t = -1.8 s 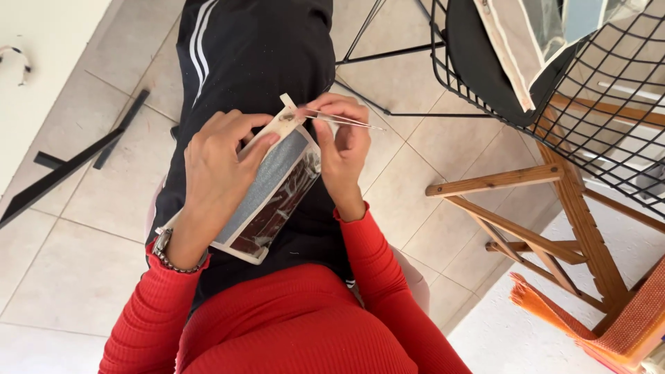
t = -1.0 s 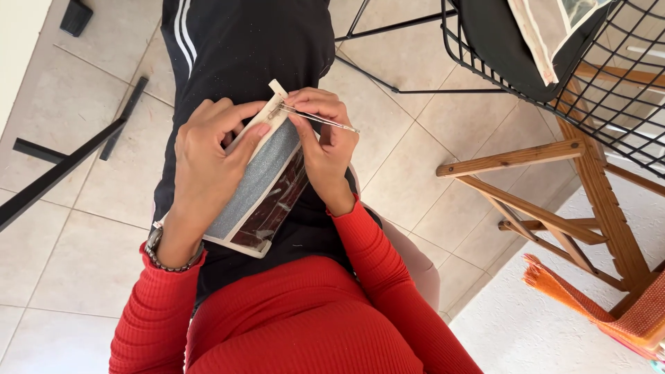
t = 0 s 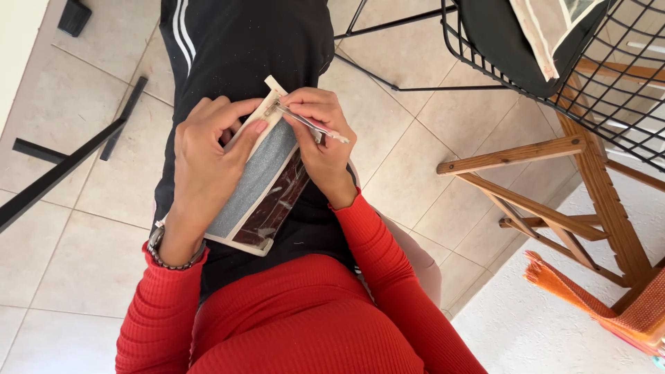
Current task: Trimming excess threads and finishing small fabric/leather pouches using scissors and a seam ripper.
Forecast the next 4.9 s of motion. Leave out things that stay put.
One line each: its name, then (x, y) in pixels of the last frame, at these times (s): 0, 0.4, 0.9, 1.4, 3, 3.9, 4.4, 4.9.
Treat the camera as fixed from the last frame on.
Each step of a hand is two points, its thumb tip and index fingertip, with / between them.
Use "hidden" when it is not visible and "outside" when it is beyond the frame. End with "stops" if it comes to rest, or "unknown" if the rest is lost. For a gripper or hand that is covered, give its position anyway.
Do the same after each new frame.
slim metal tweezers: (313, 124) (320, 111) (329, 125) (308, 125) outside hidden hidden hidden
blue thread snips with striped ribbon: hidden hidden hidden hidden outside (172, 55) (360, 48) (290, 30)
left hand: (268, 119)/(269, 107) (268, 122)/(269, 108) (265, 121)/(266, 109) (267, 122)/(266, 113) (215, 106)/(242, 104) (245, 123)/(256, 123) (240, 114)/(243, 120) (261, 119)/(255, 107)
right hand: (286, 113)/(295, 110) (291, 104)/(299, 102) (302, 113)/(305, 110) (280, 116)/(285, 113) unknown

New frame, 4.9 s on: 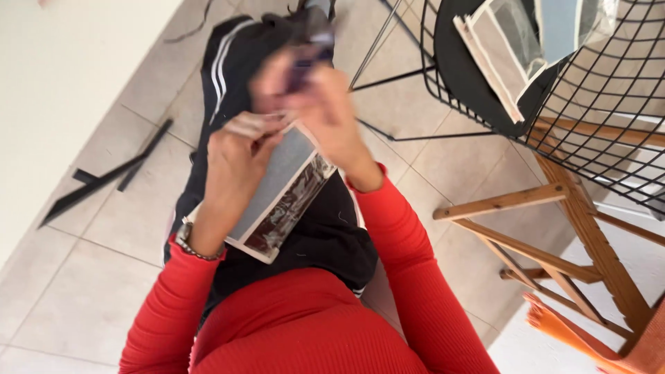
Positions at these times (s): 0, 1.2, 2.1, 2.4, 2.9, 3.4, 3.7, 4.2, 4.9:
blue and clear zipper pouch with cream trim: (279, 187) (288, 179) (290, 186) (290, 186) (289, 185) (290, 185) (289, 185) (292, 186) (287, 181)
blue thread snips with striped ribbon: (309, 57) (319, 114) (324, 157) (325, 155) (323, 159) (322, 158) (322, 158) (346, 147) (327, 138)
left hand: (280, 136)/(275, 126) (293, 138)/(290, 128) (295, 156)/(297, 133) (298, 160)/(299, 133) (296, 159)/(295, 147) (294, 159)/(294, 147) (293, 158)/(293, 146) (295, 159)/(294, 148) (285, 157)/(286, 142)
right hand: (282, 98)/(265, 99) (302, 116)/(301, 109) (315, 151)/(316, 170) (317, 148)/(312, 162) (314, 152)/(308, 163) (312, 151)/(311, 167) (311, 151)/(311, 169) (337, 150)/(330, 151) (299, 127)/(299, 125)

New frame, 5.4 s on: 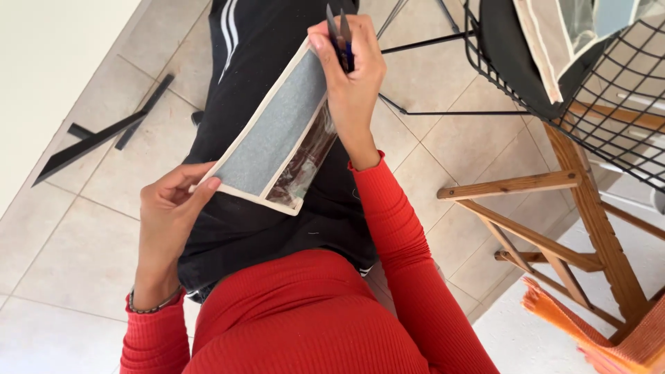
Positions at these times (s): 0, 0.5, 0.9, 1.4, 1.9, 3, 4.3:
blue and clear zipper pouch with cream trim: (279, 135) (280, 142) (294, 162) (297, 164) (298, 164) (301, 162) (303, 160)
blue thread snips with striped ribbon: (342, 44) (308, 130) (282, 197) (284, 198) (285, 194) (289, 197) (291, 197)
left hand: (219, 180)/(219, 165) (216, 188)/(214, 172) (233, 203)/(230, 187) (240, 194)/(250, 192) (242, 194)/(255, 191) (244, 193)/(257, 193) (247, 193)/(262, 191)
right hand: (317, 33)/(314, 33) (281, 146)/(270, 140) (261, 197)/(264, 214) (266, 195)/(266, 217) (272, 194)/(271, 218) (274, 194)/(272, 217) (276, 193)/(278, 218)

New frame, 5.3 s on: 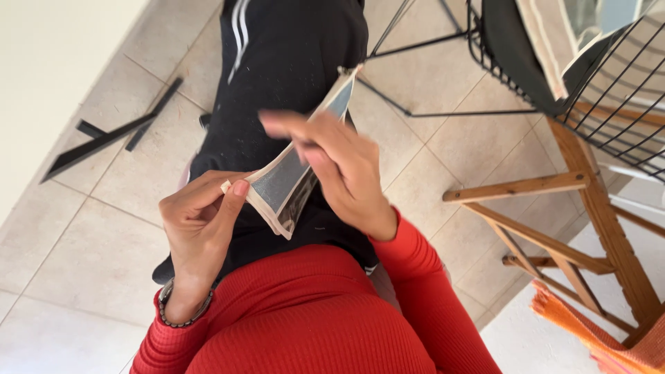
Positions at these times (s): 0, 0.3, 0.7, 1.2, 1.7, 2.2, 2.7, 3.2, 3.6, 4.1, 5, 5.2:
blue and clear zipper pouch with cream trim: (289, 166) (290, 178) (296, 167) (294, 155) (312, 157) (311, 156) (306, 163) (313, 156) (309, 159) (307, 159) (303, 165) (299, 167)
slim metal tweezers: hidden hidden hidden (314, 174) (321, 186) (321, 186) (380, 139) (323, 193) (334, 185) (335, 179) (322, 215) (345, 198)
blue thread snips with striped ribbon: (90, 124) (10, 97) (25, 52) stops
left hand: (244, 181)/(258, 183) (232, 173)/(228, 208) (232, 175)/(244, 183) (244, 182)/(255, 186) (260, 187)/(272, 188) (260, 186)/(271, 186) (255, 187)/(268, 189) (257, 189)/(270, 194) (255, 190)/(268, 196) (252, 190)/(266, 199) (244, 186)/(259, 192) (243, 185)/(257, 193)
right hand: (286, 147)/(266, 135) (51, 80)/outside (96, 14)/outside (291, 178)/(310, 166) (299, 186)/(319, 181) (294, 189)/(316, 183) (353, 153)/(355, 156) (289, 192)/(309, 188) (300, 183)/(320, 180) (303, 181)/(319, 179) (293, 212)/(311, 211) (317, 195)/(334, 195)

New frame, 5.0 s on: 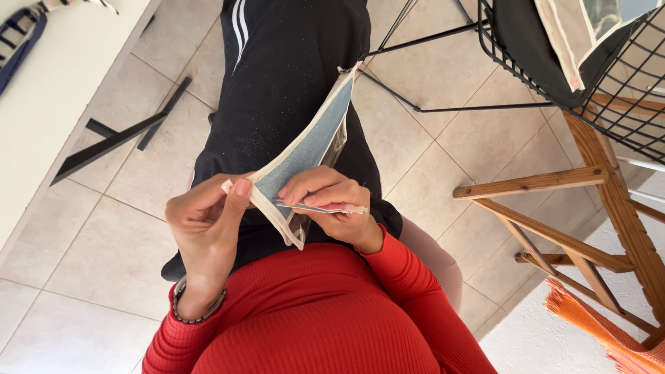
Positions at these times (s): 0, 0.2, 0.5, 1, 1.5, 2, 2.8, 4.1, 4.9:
blue and clear zipper pouch with cream trim: (301, 158) (298, 160) (298, 158) (294, 158) (273, 158) (293, 154) (289, 155) (292, 165) (288, 200)
slim metal tweezers: (322, 208) (345, 190) (324, 206) (338, 173) (360, 130) (366, 113) (398, 94) outside hidden
left hand: (242, 180)/(258, 186) (242, 180)/(256, 188) (239, 178)/(253, 187) (223, 169)/(243, 178) (181, 156)/(196, 163) (323, 105)/(314, 92) (313, 95)/(314, 99) (260, 131)/(252, 115) (259, 244)/(283, 228)
right hand: (292, 206)/(310, 204) (316, 188)/(334, 187) (294, 207)/(310, 203) (355, 174)/(344, 176) (359, 129)/(354, 128) (352, 112)/(363, 108) (384, 84)/(389, 86) outside (310, 189)/(294, 206)

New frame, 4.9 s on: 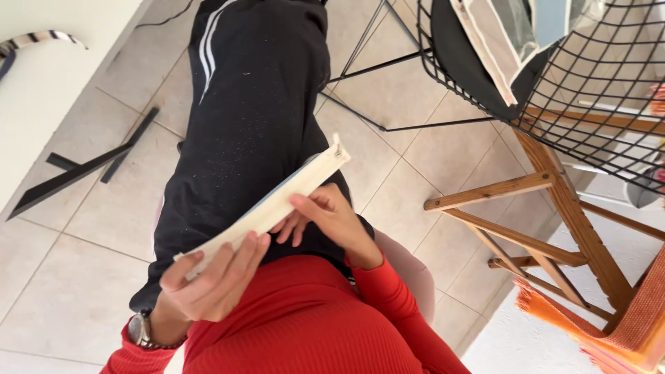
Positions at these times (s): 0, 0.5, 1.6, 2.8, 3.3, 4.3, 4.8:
blue and clear zipper pouch with cream trim: (268, 211) (275, 208) (276, 213) (222, 258) stops
left hand: (242, 253)/(264, 237) (228, 245)/(205, 203) (217, 242)/(228, 252) (167, 265)/(175, 307) (178, 270)/(192, 304) (182, 270)/(226, 240) (180, 271)/(214, 224)
right hand: (288, 199)/(274, 217) (292, 206)/(274, 224) (288, 245)/(290, 239) (134, 33)/(107, 13) (252, 252)/(260, 258) (253, 246)/(261, 253) (252, 248)/(264, 241)

